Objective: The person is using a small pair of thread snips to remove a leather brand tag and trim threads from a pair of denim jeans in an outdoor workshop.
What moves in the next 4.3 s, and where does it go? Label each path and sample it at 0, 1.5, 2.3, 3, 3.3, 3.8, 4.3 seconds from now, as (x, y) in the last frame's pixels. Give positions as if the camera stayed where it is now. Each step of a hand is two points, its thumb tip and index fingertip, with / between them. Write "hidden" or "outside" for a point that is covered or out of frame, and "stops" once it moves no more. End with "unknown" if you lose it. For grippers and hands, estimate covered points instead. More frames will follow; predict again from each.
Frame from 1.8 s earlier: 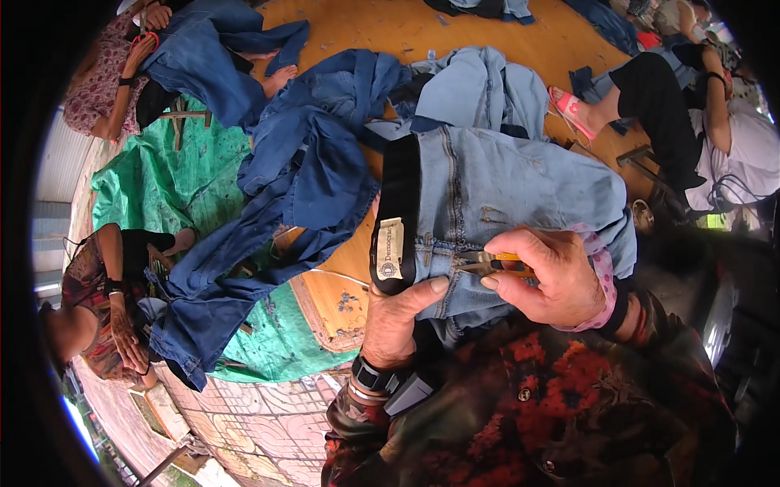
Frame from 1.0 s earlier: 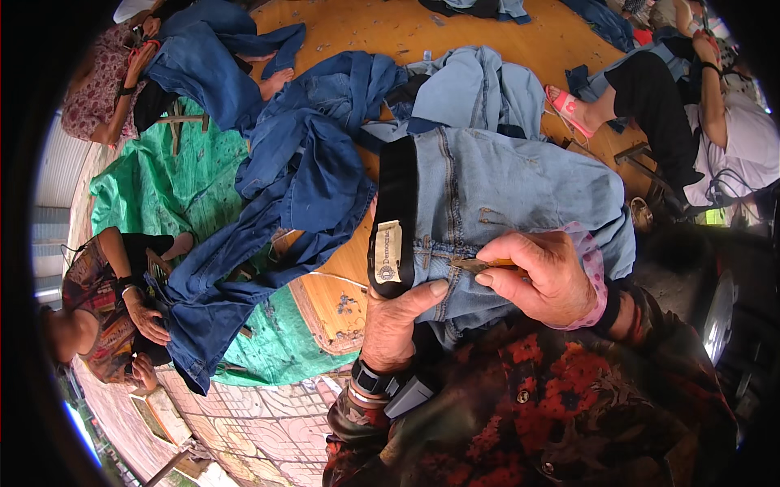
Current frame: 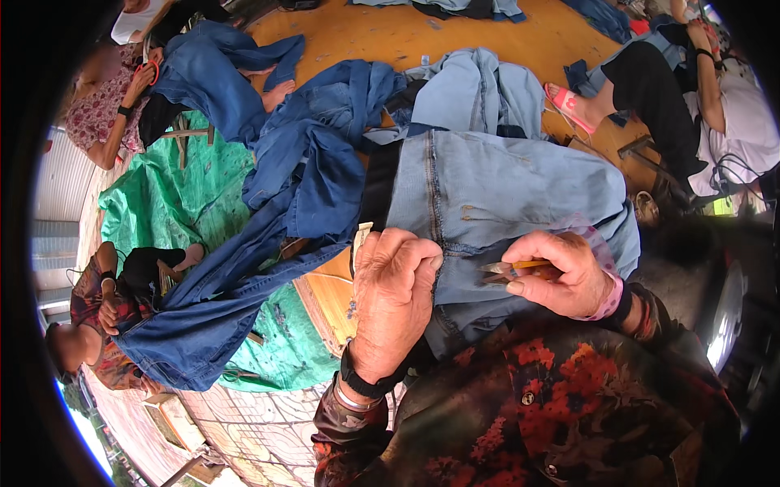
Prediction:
light blue inside-out jeans: (512, 207) (496, 228) (509, 222) (586, 128) (653, 131) (523, 230) (525, 231)
yellow-handled thread snips: (514, 269) (610, 180) (628, 165) (713, 160) (731, 222) (647, 257) (632, 279)
left hand: (431, 258)/(431, 252) (342, 184)/(332, 177) (336, 160)/(335, 158) outside (230, 71)/outside (385, 319)/(383, 295) (380, 326)/(380, 304)
right hand: (513, 290)/(512, 263) (602, 186)/(607, 178) (614, 167)/(619, 168) (699, 147)/(699, 148) (718, 210)/(717, 208) (634, 262)/(639, 260) (623, 290)/(629, 283)

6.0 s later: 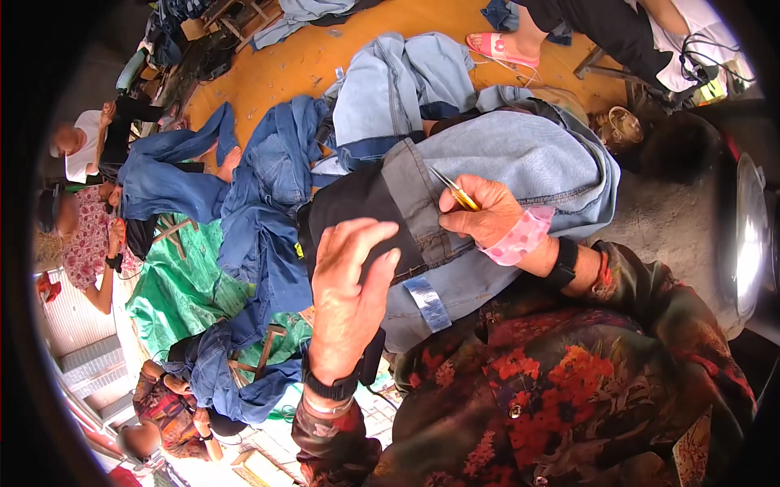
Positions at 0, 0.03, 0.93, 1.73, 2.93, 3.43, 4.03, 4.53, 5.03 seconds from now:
light blue inside-out jeans: (500, 164) (499, 164) (476, 184) (473, 178) (468, 173) (472, 180) (471, 180) (470, 176) (468, 171)
yellow-handled thread snips: (458, 192) (460, 192) (458, 229) (452, 223) (467, 206) (458, 229) (448, 228) (446, 228) (463, 194)
left hand: (393, 259)/(396, 235) (397, 247)/(395, 218) (419, 236)/(415, 228) stops
right hand: (442, 223)/(446, 213) (443, 225)/(446, 213) (459, 246)/(465, 223) (450, 240)/(452, 213) (459, 226)/(467, 207) (457, 247)/(459, 224) (445, 251)/(449, 221) (445, 249)/(449, 221) (468, 209)/(472, 203)

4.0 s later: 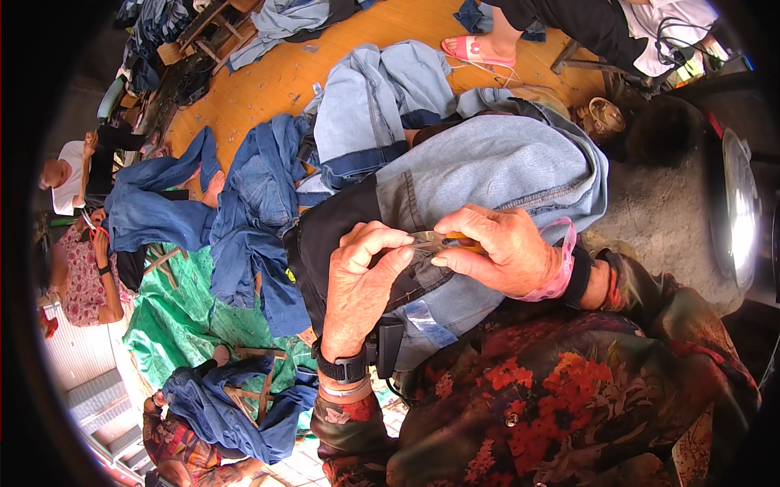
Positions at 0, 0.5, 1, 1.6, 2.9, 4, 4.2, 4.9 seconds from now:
light blue inside-out jeans: (463, 189) (461, 184) (459, 180) (471, 215) (446, 207) (431, 202) (427, 220) (419, 235)
yellow-handled thread snips: (445, 240) (443, 240) (458, 204) (626, 156) (458, 239) (416, 249) (424, 282) (401, 315)
right hand: (443, 263)/(445, 233) (443, 261)/(445, 233) (464, 219)/(467, 212) (608, 162)/(609, 155) (444, 261)/(453, 254) (407, 269)/(416, 264) (414, 310)/(419, 280) (420, 323)/(408, 302)

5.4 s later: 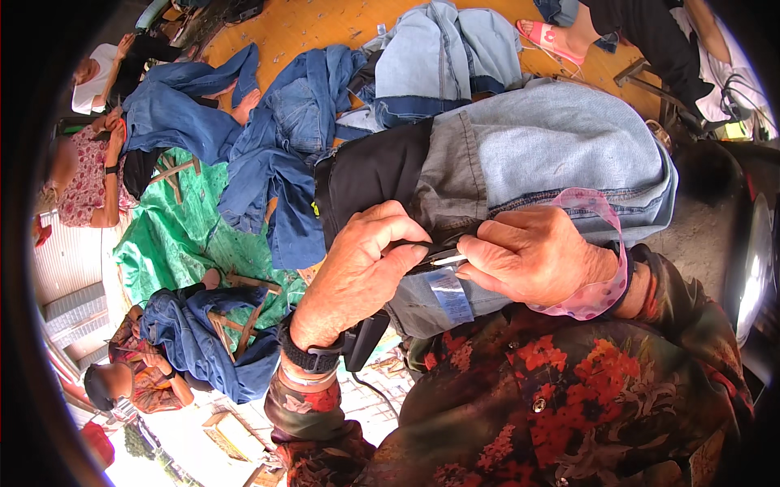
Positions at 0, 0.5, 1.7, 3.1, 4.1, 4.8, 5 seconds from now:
light blue inside-out jeans: (500, 177) (497, 178) (505, 166) (477, 167) (477, 216) (474, 219) (460, 216)
yellow-handled thread snips: (453, 257) (458, 255) (489, 229) (531, 106) (629, 149) (594, 184) (582, 167)
left hand: (419, 252)/(423, 246) (419, 254)/(420, 247) (418, 263)/(416, 259) (360, 229)/(358, 212) (391, 351)/(368, 347) (412, 350)/(403, 342) (414, 355)/(397, 341)
right hand: (474, 269)/(473, 249) (471, 270)/(479, 252) (479, 262)/(488, 215) (510, 136)/(517, 131) (595, 161)/(594, 157) (600, 189)/(587, 178) (584, 178)/(558, 154)

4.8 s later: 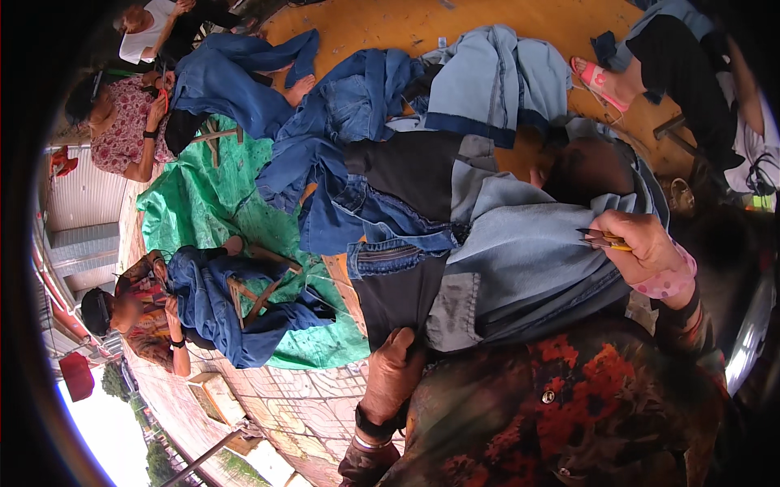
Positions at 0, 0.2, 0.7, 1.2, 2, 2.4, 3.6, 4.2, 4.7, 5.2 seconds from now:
light blue inside-out jeans: (500, 250) (488, 245) (482, 244) (494, 253) (524, 237) (474, 224) (505, 238) (571, 223) (597, 227) (602, 233)
yellow-handled thread snips: (607, 241) (598, 227) (572, 227) (563, 267) (708, 244) (684, 220) (672, 286) (665, 176) (704, 180) (712, 176)
left hand: (421, 350)/(415, 342) (421, 355)/(410, 340) (375, 275)/(373, 260) (372, 272)/(380, 257) (320, 287)/(312, 272) (216, 328)/(210, 323) (245, 293)/(245, 279) (388, 293)/(383, 277) (404, 283)/(405, 272) (368, 288)/(364, 278)
right hand: (611, 246)/(601, 235) (598, 235)/(580, 212) (577, 234)/(563, 209) (564, 268)/(565, 257) (687, 236)/(693, 229) (673, 219)/(672, 219) (659, 295)/(660, 284) (656, 178)/(653, 174) (694, 181)/(691, 178) (701, 178)/(700, 173)

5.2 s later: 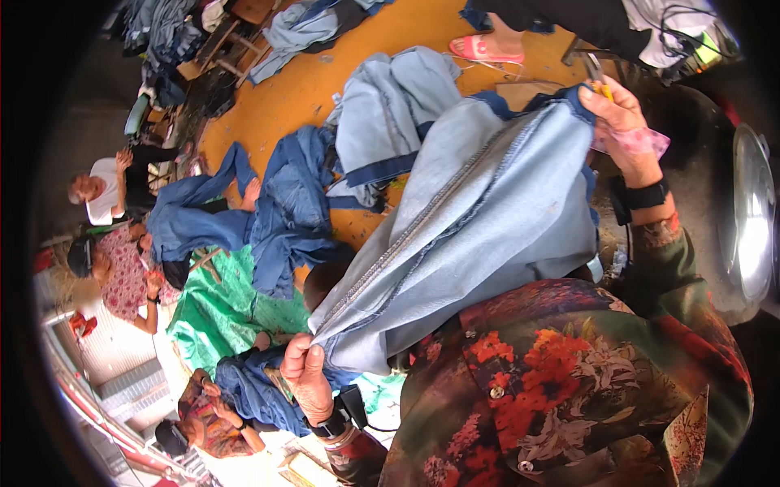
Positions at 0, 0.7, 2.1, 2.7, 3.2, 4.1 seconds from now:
light blue inside-out jeans: (469, 231) (474, 240) (480, 226) (465, 195) (458, 188) (436, 253)
yellow-handled thread snips: (598, 82) (614, 93) (588, 118) (427, 259) (394, 274) (545, 105)
left hand: (323, 346)/(321, 340) (378, 320)/(377, 310) (395, 274)/(392, 265) (376, 279)/(371, 279) (370, 288)/(364, 288) (367, 419)/(362, 414)
right hand: (585, 93)/(583, 88) (593, 99)/(592, 96) (572, 125)/(573, 125) (438, 272)/(432, 243) (413, 283)/(415, 265) (539, 131)/(532, 106)

